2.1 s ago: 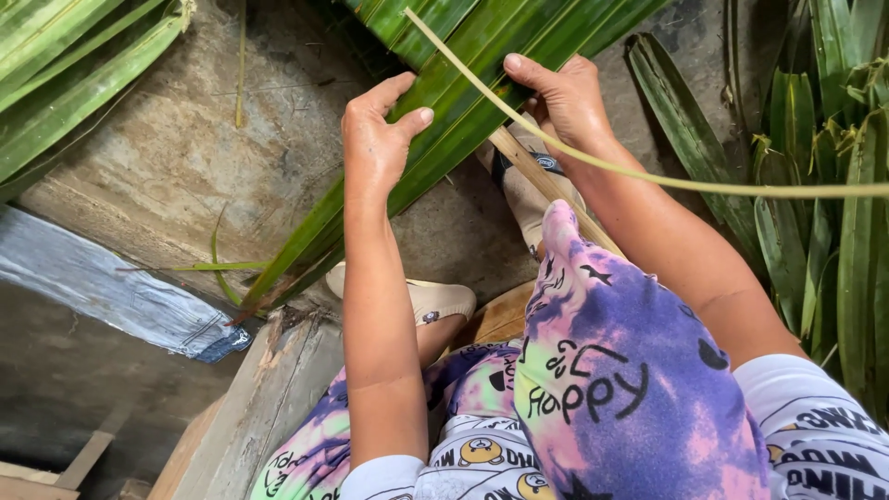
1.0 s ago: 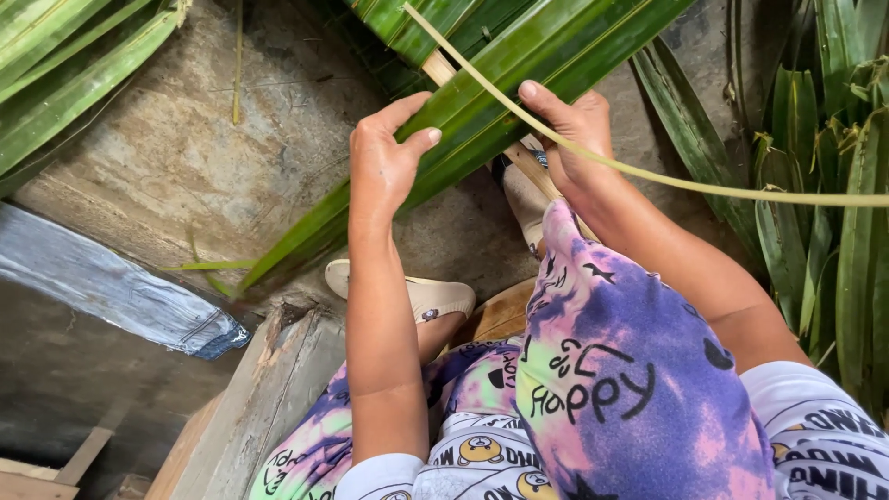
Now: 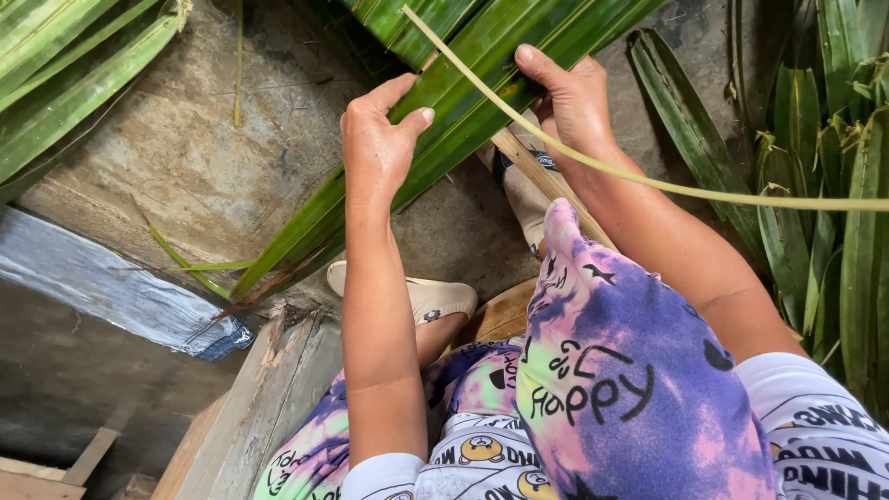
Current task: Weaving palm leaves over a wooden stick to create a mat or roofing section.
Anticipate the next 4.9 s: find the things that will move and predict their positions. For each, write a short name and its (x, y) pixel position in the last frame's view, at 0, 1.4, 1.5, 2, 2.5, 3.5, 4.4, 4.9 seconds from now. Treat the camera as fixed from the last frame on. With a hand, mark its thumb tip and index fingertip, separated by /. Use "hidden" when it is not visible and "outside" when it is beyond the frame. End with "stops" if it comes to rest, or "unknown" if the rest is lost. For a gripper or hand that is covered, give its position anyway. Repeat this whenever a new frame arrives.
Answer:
long green palm leaves: (472, 81) (472, 69) (471, 61) (480, 64) (478, 66) (475, 68) (463, 84) (505, 52)
woven palm panel on wooden stick: (417, 19) (417, 19) (417, 19) (417, 19) (417, 19) (417, 19) (417, 19) outside
left hand: (426, 119)/(408, 77) (429, 112)/(401, 78) (431, 112)/(404, 79) (435, 118)/(411, 83) (434, 120)/(412, 85) (433, 123)/(415, 86) (427, 119)/(395, 117) (429, 89)/(402, 105)
right hand: (526, 60)/(536, 51) (481, 80)/(492, 78) (481, 78)/(492, 75) (483, 80)/(493, 79) (489, 87)/(498, 85) (485, 85)/(496, 86) (481, 77)/(492, 70) (471, 82)/(488, 73)

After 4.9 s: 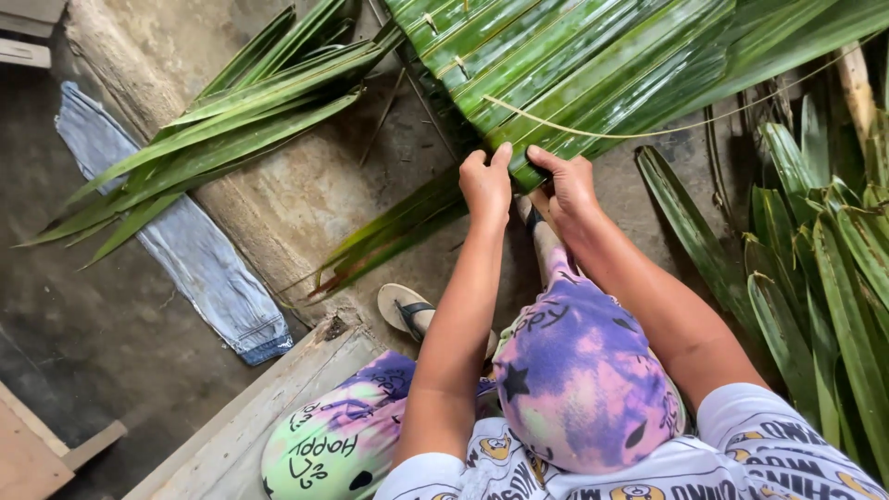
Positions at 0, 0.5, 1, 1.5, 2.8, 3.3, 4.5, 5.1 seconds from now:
long green palm leaves: (563, 135) (587, 127) (622, 106) (628, 123) (601, 102) (599, 91) (591, 87) (590, 87)
woven palm panel on wooden stick: (535, 49) (538, 26) (545, 4) (518, 11) (506, 13) (497, 15) (508, 32) (509, 34)
left hand: (507, 144)/(481, 155) (512, 138)/(498, 146) (517, 133)/(505, 140) (510, 154)/(496, 157) (508, 140)/(506, 148) (491, 129)/(484, 157) (481, 93)/(478, 90) (481, 88)/(476, 87)
right hand: (533, 151)/(546, 150) (527, 155)/(543, 162) (594, 129)/(570, 145) (684, 73)/(691, 75) (626, 61)/(629, 65) (646, 54)/(651, 51) (646, 43)/(634, 43) (652, 44)/(638, 43)

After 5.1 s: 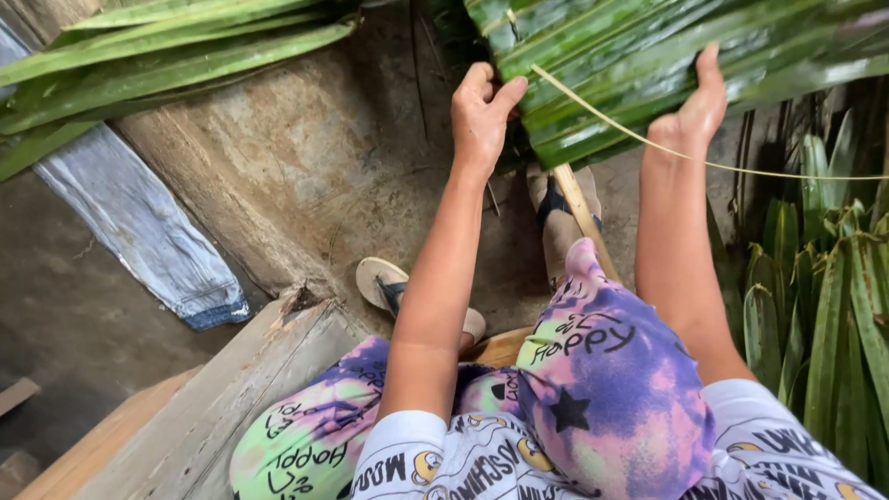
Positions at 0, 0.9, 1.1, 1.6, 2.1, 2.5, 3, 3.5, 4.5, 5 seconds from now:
long green palm leaves: (646, 94) (644, 87) (644, 88) (647, 89) (638, 93) (652, 94) (631, 92) (636, 84) (636, 65) (638, 45)
woven palm panel on wooden stick: (576, 25) (563, 27) (563, 25) (568, 27) (555, 27) (564, 23) (557, 27) (561, 28) (584, 11) outside
thin pale stitching strip: (715, 165) (715, 165) (715, 165) (715, 165) (715, 165) (715, 165) (715, 165) (715, 165) (692, 133) (702, 111)
left hand: (520, 84)/(512, 80) (522, 95)/(502, 63) (523, 93)/(501, 58) (532, 98)/(497, 64) (527, 92)/(503, 69) (528, 94)/(501, 65) (529, 90)/(502, 60) (527, 73)/(498, 43) outside (514, 51)/(513, 53)
right hand: (721, 46)/(701, 39) (708, 20)/(683, 21) (713, 30)/(693, 27) (709, 23)/(683, 24) (688, 23)/(666, 31) (720, 38)/(681, 30) (651, 74)/(628, 79) (564, 76)/(557, 75) (555, 72)/(549, 80) (569, 50)/(563, 57)

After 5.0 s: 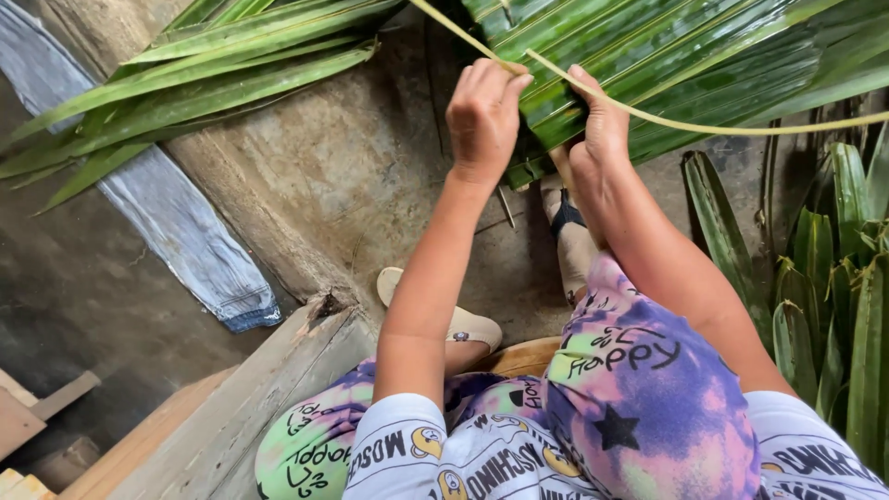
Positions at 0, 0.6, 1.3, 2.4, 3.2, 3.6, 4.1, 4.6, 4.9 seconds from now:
long green palm leaves: (646, 67) (634, 68) (636, 63) (669, 67) (674, 79) (674, 81) (676, 79) (664, 61) (671, 51)
woven palm panel on wooden stick: (583, 21) (577, 24) (583, 17) (612, 10) (621, 25) (622, 30) (622, 33) (605, 21) outside
thin pale stitching strip: (708, 129) (686, 197) (665, 150) (716, 161) (704, 187) (712, 194) (718, 182) (709, 210) (786, 287)
left hand: (524, 76)/(523, 77) (529, 80)/(533, 75) (534, 76)/(534, 74) (527, 137)/(528, 110) (531, 133)/(540, 110) (553, 126)/(556, 108) (566, 125)/(559, 95) (558, 104)/(554, 91) (572, 162)/(573, 155)
right hand: (578, 73)/(573, 80) (575, 72)/(568, 81) (583, 74)/(577, 73) (608, 74)/(603, 61) (609, 78)/(611, 62) (615, 78)/(615, 63) (617, 75)/(614, 65) (604, 66)/(595, 67) (594, 57)/(582, 70)

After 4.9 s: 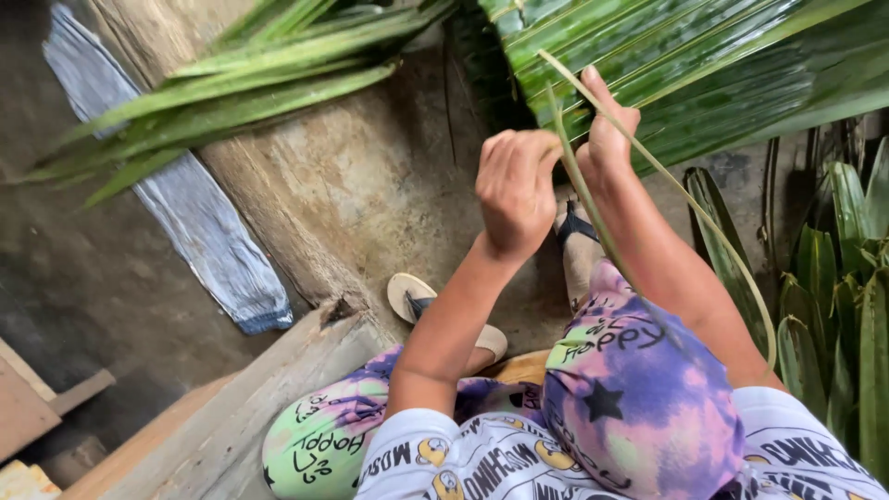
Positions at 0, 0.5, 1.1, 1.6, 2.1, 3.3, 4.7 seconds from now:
long green palm leaves: (660, 69) (659, 50) (675, 82) (671, 87) (665, 90) (668, 77) (669, 69)
woven palm panel on wooden stick: (597, 19) (635, 27) (593, 40) outside (567, 15) (515, 38) (515, 39)
thin pale stitching strip: hidden (374, 279) (321, 202) (483, 41) (528, 74) (502, 121) (536, 174)
right hand: (591, 73)/(581, 85) (582, 69)/(573, 77) (567, 56)/outside (569, 60)/outside (566, 61)/outside (561, 61)/(589, 3) (568, 56)/outside

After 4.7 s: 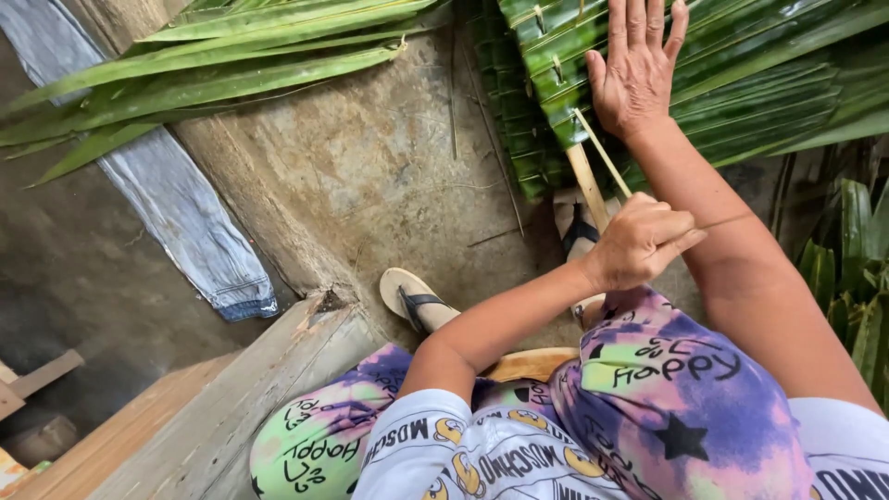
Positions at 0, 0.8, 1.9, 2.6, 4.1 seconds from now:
long green palm leaves: (681, 69) (717, 52) stops
woven palm panel on wooden stick: (590, 28) (784, 44) stops
left hand: (698, 234)/(672, 250) (456, 210)/(457, 166) (265, 312)/(247, 272) (270, 279)/(261, 259) (268, 268)/(263, 255)
right hand: (585, 50)/outside (641, 250)/(642, 242) (757, 309)/(770, 304) (504, 371)/(516, 344) (567, 377)/(564, 362)

